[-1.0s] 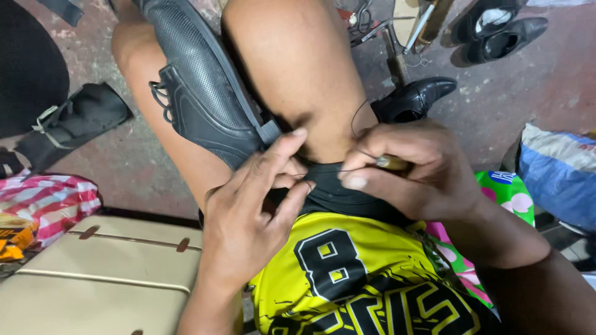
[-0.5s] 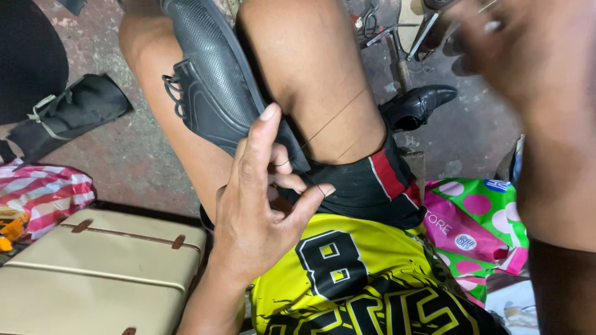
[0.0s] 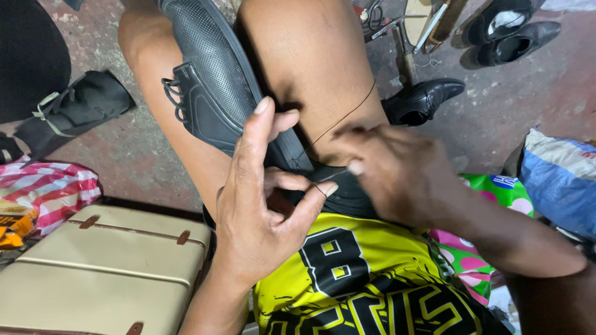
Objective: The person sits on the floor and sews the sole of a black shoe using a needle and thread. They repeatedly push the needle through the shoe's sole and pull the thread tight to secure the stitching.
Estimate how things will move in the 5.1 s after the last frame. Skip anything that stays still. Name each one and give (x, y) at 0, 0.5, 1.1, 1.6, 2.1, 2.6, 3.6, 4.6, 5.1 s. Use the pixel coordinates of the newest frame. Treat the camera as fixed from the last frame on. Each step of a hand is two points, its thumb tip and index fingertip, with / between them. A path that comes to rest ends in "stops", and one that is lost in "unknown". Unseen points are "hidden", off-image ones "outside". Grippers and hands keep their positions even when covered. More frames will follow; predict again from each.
black leather lace-up shoe: (220, 84) (234, 95) (240, 94) (243, 83) (229, 86) (230, 90) (221, 82) (223, 80) (225, 86)
sewing awl with brass handle: (346, 171) (336, 162) (335, 159) (341, 150) (380, 167) (354, 157) (315, 143) (414, 104) (318, 163)
black sewing thread: (343, 118) (354, 107) (231, 187) (361, 102) (349, 115) (371, 114) (352, 105) (344, 108) (349, 109)
left hand: (324, 187)/(262, 105) (259, 175)/(248, 165) (176, 197)/(164, 229) (269, 166)/(254, 155) (261, 165)/(238, 187) (255, 173)/(254, 168) (274, 169)/(250, 192) (282, 166)/(261, 190) (280, 171)/(268, 179)
right hand: (355, 159)/(341, 138) (299, 197)/(305, 134) (289, 180)/(298, 132) (295, 175)/(304, 120) (339, 188)/(344, 107) (336, 164)/(351, 157) (279, 142)/(301, 151) (417, 104)/(392, 104) (343, 171)/(318, 151)

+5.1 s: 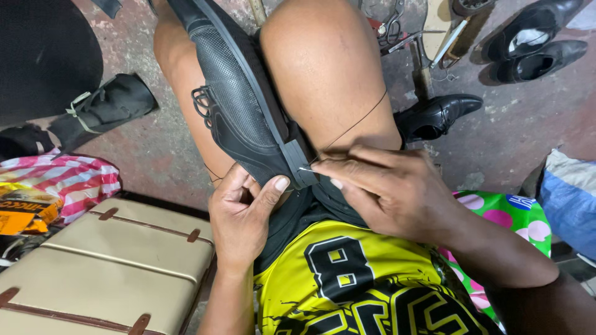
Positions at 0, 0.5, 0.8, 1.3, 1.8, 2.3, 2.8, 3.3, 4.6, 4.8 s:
black leather lace-up shoe: (237, 96) (236, 97) (235, 95) (238, 101) (237, 105) (240, 102) (238, 101) (238, 101) (266, 95) (263, 95)
sewing awl with brass handle: (319, 172) (312, 166) (309, 162) (329, 157) (351, 151) (350, 143) (334, 150) (333, 130) hidden hidden
black sewing thread: (356, 122) (356, 122) (356, 122) (356, 122) (356, 122) (356, 122) (190, 152) (187, 156) hidden hidden
left hand: (284, 178)/(272, 185) (286, 177)/(264, 198) (287, 175)/(265, 196) (290, 173)/(278, 176) (265, 185)/(266, 168) (265, 178)/(263, 171) (273, 171)/(278, 153) (275, 172)/(272, 162) (336, 183)/(331, 179) (334, 179)/(332, 176)
right hand: (343, 181)/(319, 161) (340, 186)/(316, 161) (342, 193)/(318, 157) (322, 183)/(310, 158) (329, 157)/(325, 147) (316, 157)/(338, 150) (306, 163)/(335, 151) (305, 148)/(331, 137) (381, 150)/(393, 136) (383, 148)/(393, 136)

